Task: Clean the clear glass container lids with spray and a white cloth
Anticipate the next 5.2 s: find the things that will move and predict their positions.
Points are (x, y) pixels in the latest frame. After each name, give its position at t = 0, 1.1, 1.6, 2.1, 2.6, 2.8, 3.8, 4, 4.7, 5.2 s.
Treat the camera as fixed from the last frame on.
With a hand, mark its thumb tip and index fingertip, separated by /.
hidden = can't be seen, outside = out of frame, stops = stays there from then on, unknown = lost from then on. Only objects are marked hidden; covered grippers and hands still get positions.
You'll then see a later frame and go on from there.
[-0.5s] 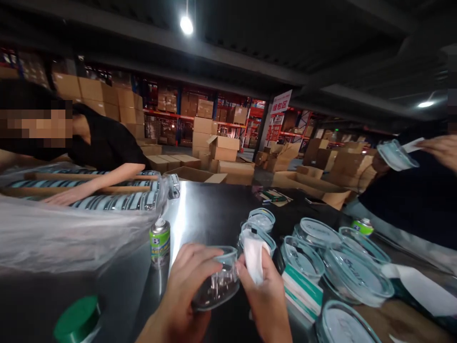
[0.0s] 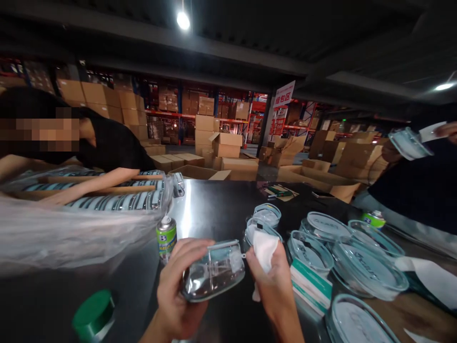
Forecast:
clear oval container with beauty logo: (214, 271) (218, 275) (232, 277) (236, 276) (234, 285) (244, 300) outside outside outside outside
white cloth: (264, 251) (262, 258) (275, 259) (275, 264) (273, 270) (282, 276) (251, 324) (265, 333) outside outside
left hand: (210, 279)/(207, 253) (195, 234)/(191, 228) (207, 237)/(209, 233) (210, 239)/(214, 235) (211, 246)/(215, 240) (218, 258)/(222, 237) (222, 332)/(234, 318) (236, 341)/(244, 326) outside outside
right hand: (250, 246)/(257, 238) (251, 248)/(252, 242) (263, 260)/(267, 241) (265, 260)/(263, 249) (262, 271)/(264, 260) (268, 284)/(268, 267) (240, 322)/(245, 318) (252, 336)/(258, 333) outside outside

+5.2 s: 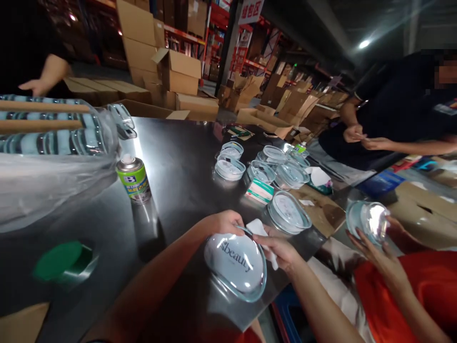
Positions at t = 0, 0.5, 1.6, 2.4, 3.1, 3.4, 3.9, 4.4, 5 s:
clear oval container with beauty logo: (236, 263) (237, 223) (230, 155) (249, 244) (247, 266) (245, 262) (239, 272) (237, 284) (241, 279)
white cloth: (259, 234) (266, 201) (292, 178) (271, 203) (270, 236) (266, 235) (263, 240) (260, 244) (265, 247)
left hand: (244, 236)/(243, 230) (236, 207)/(227, 202) (234, 186)/(220, 182) (248, 220)/(243, 213) (241, 247)/(250, 241) (246, 242)/(253, 237) (235, 250)/(236, 244) (238, 242)/(232, 245) (239, 260)/(238, 253)
right hand: (252, 235)/(253, 233) (258, 202)/(262, 201) (290, 175)/(277, 174) (263, 212)/(258, 201) (263, 248)/(263, 231) (259, 246)/(257, 229) (255, 249)/(254, 235) (254, 253)/(249, 241) (256, 255)/(255, 243)

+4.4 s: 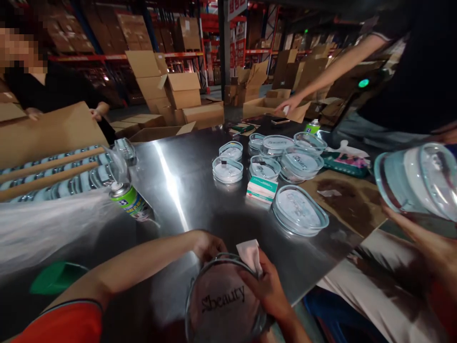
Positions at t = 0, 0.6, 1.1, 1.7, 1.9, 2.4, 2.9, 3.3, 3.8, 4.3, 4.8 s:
clear oval container with beauty logo: (226, 303) (227, 297) (227, 297) (240, 281) (238, 281) (232, 303) (225, 338) (223, 335) (223, 337) (234, 257) (212, 157)
white cloth: (249, 255) (259, 258) (268, 263) (292, 275) (285, 276) (273, 293) (256, 318) (255, 314) (255, 316) (278, 215) (290, 157)
left hand: (232, 253)/(227, 256) (225, 275)/(230, 266) (223, 255)/(223, 258) (240, 236)/(233, 251) (243, 233)/(242, 244) (249, 255)/(249, 260) (252, 275)/(253, 279) (252, 275)/(250, 281) (254, 280)/(251, 285) (232, 225)/(230, 226) (206, 145)/(208, 150)
right hand: (240, 267)/(238, 252) (245, 268)/(247, 254) (249, 269)/(257, 261) (259, 268)/(284, 261) (284, 260)/(281, 260) unknown

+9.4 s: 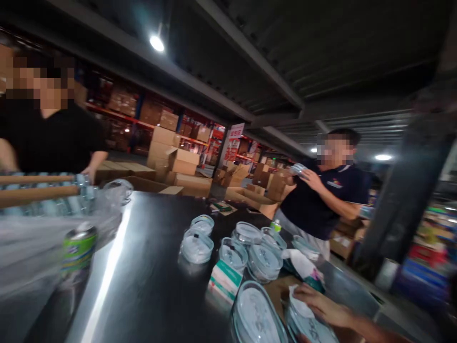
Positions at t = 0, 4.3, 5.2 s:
white cloth: hidden (104, 342) (161, 298)
clear oval container with black tag: (196, 247) outside (114, 339)

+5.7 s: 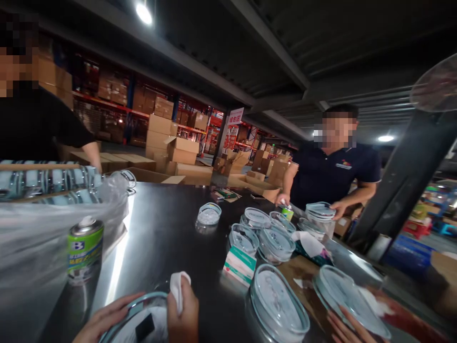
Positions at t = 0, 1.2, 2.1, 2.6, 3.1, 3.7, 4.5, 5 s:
white cloth: (179, 289) (171, 297) (169, 295) (167, 299) (163, 302) (167, 297) (163, 291) (158, 294)
clear oval container with black tag: (141, 322) outside outside outside outside outside outside outside
right hand: (172, 294)/(175, 277) (167, 308)/(164, 297) (162, 310)/(164, 296) (162, 311)/(163, 296) (161, 315)/(156, 300) (162, 314)/(163, 296) (157, 303)/(157, 288) (167, 305)/(149, 293)

